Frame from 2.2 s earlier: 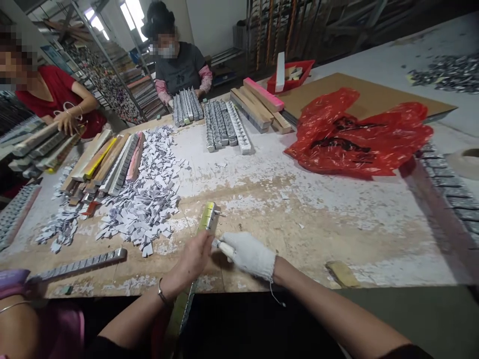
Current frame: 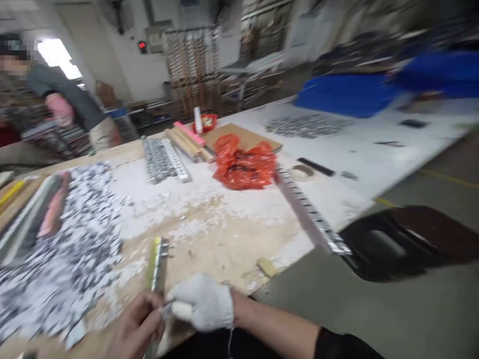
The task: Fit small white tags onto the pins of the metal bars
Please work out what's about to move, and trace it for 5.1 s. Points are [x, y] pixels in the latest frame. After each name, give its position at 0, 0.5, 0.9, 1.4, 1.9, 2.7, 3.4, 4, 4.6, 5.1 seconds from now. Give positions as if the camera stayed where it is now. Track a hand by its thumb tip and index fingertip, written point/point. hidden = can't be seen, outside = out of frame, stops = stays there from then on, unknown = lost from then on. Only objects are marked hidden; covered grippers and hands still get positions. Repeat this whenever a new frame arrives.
yellow slotted bar with pins: [154, 297] [154, 297] [140, 346] [144, 344] [144, 357] outside [137, 358] outside outside [137, 348]
small white-handled metal tool: [179, 310] [174, 301] [175, 281] hidden hidden [167, 303] [173, 295] [171, 295] [178, 290] [183, 287]
small white tag: hidden [161, 295] [167, 272] hidden hidden hidden hidden hidden hidden hidden
small white tag: hidden hidden hidden hidden hidden [149, 291] [163, 286] [160, 287] hidden hidden
right hand: [168, 312]/[170, 312] [169, 296]/[172, 304] [171, 282]/[175, 286] [172, 279]/[175, 280] unknown

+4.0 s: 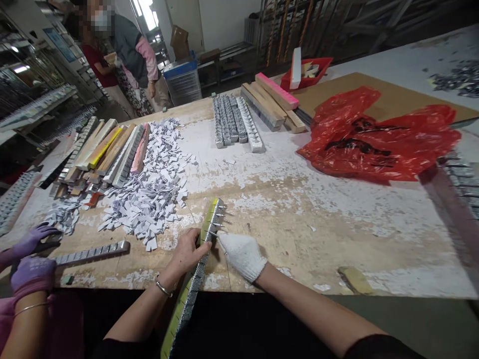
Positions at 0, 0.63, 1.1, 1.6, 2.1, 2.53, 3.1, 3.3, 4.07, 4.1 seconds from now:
yellow slotted bar with pins: [194, 273] [196, 277] [197, 268] [197, 268] [197, 265] [194, 263] [196, 266] [197, 268] stops
small white-handled metal tool: [222, 244] [229, 244] [234, 243] [225, 242] hidden hidden hidden [227, 238] [221, 249] [221, 249]
small white tag: hidden hidden hidden hidden hidden hidden hidden [181, 204] [213, 237] [213, 237]
left hand: [209, 242]/[205, 243] [211, 246]/[208, 243] [182, 203]/[178, 204] [186, 220]/[188, 225] [212, 242]/[204, 231] [207, 239]/[204, 238] [208, 237]/[203, 235] [188, 213]/[186, 217] [209, 251]/[202, 238] [209, 251]/[202, 240]
right hand: [223, 242]/[224, 244] [221, 240]/[221, 241] [234, 238]/[231, 227] [225, 239]/[218, 222] unknown

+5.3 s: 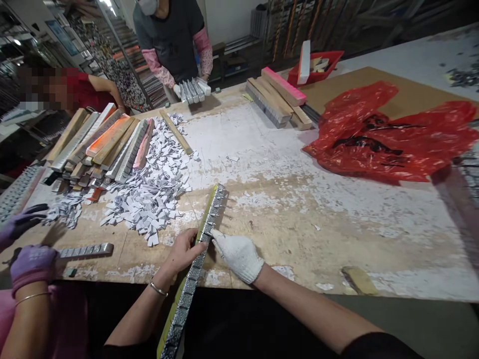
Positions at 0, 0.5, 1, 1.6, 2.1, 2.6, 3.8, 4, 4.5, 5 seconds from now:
yellow slotted bar with pins: [195, 263] [196, 263] [198, 264] [198, 255] stops
small white-handled metal tool: [216, 244] [215, 247] [224, 245] [235, 242] [229, 241] [222, 257] [221, 247] [223, 245] [219, 257] [216, 251]
left hand: [205, 243]/[206, 236] [206, 244]/[205, 235] [210, 247]/[207, 238] [186, 219]/[189, 215] [190, 222]/[195, 221] [208, 244]/[208, 252] [178, 225]/[184, 221] [169, 219]/[175, 220] [205, 243]/[202, 241] [203, 252]/[200, 246]
right hand: [217, 241]/[212, 232] [221, 243]/[218, 241] [221, 245]/[220, 244] [235, 236]/[236, 239] [226, 236]/[220, 224] [217, 251]/[219, 255] [218, 240]/[214, 229] [223, 241]/[217, 227] [216, 253]/[211, 245] [219, 247]/[220, 249]

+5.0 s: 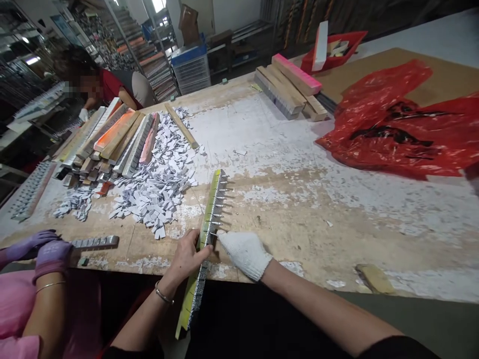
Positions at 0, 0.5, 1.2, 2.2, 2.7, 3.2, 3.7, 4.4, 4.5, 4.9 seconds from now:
yellow slotted bar with pins: [203, 245] [205, 239] [201, 235] [202, 233] [202, 232] [203, 230] stops
small white-handled metal tool: [222, 245] [227, 243] [236, 241] [217, 242] [217, 243] [214, 237] [222, 239] [233, 242] [234, 243] [226, 246]
left hand: [208, 245]/[206, 240] [211, 239]/[208, 229] [169, 221]/[173, 223] [203, 240]/[201, 232] [203, 239]/[201, 230] [205, 232]/[201, 233] [209, 236]/[204, 234] [161, 224]/[167, 224] [167, 224]/[173, 222] [209, 241]/[200, 233]
right hand: [224, 241]/[226, 243] [223, 233]/[223, 232] [232, 235]/[229, 230] [221, 237]/[221, 239] [221, 238]/[221, 240] [222, 236]/[219, 237] [219, 235]/[217, 237] [231, 238]/[226, 227] [230, 237]/[223, 225] [224, 248]/[223, 243]

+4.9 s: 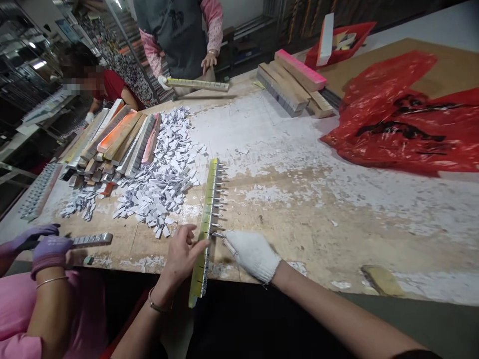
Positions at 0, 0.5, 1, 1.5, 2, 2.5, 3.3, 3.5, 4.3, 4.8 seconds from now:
yellow slotted bar with pins: [207, 227] [206, 226] [209, 225] [206, 220] [206, 220] [205, 218] [205, 213] stops
small white-handled metal tool: [228, 245] [220, 245] [227, 243] [234, 242] [225, 260] [219, 250] [222, 244] [229, 248] [215, 249] [215, 248]
small white tag: hidden hidden hidden hidden [213, 251] [210, 237] hidden hidden hidden hidden
left hand: [211, 241]/[202, 232] [205, 241]/[204, 231] [212, 242]/[208, 229] [167, 221]/[173, 222] [214, 253]/[210, 252] [205, 244]/[203, 236] [188, 232]/[186, 230] [165, 234]/[167, 237] [204, 246]/[202, 241] [206, 248]/[203, 240]
right hand: [227, 247]/[226, 242] [224, 239]/[224, 241] [222, 239]/[221, 240] [231, 237]/[225, 225] [220, 255]/[221, 259] [221, 243]/[220, 244] [220, 239]/[218, 231] [226, 242]/[221, 228] [217, 244]/[218, 245] [221, 247]/[220, 247]

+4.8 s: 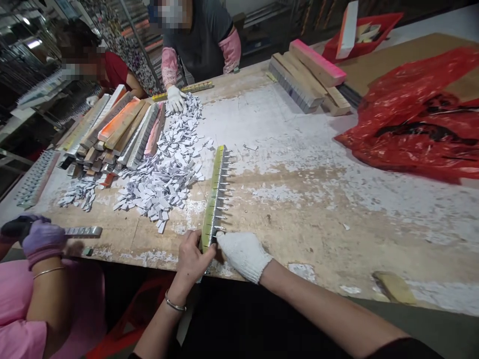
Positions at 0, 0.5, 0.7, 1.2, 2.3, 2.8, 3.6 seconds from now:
yellow slotted bar with pins: [212, 207] [213, 201] [213, 201] [213, 201] [216, 196] [214, 193] [212, 190]
small white-handled metal tool: [219, 245] [224, 243] [231, 246] [229, 259] [219, 239] [231, 244] [221, 245]
left hand: [209, 245]/[206, 236] [185, 230]/[182, 225] [159, 230]/[160, 234] [210, 250]/[208, 237] [213, 242]/[209, 233] [161, 229]/[166, 227] [208, 239]/[204, 236]
right hand: [224, 244]/[223, 244] [224, 239]/[220, 227] [229, 240]/[224, 224] [226, 251]/[223, 251] [223, 239]/[223, 238] [227, 238]/[222, 225] [220, 241]/[221, 240]

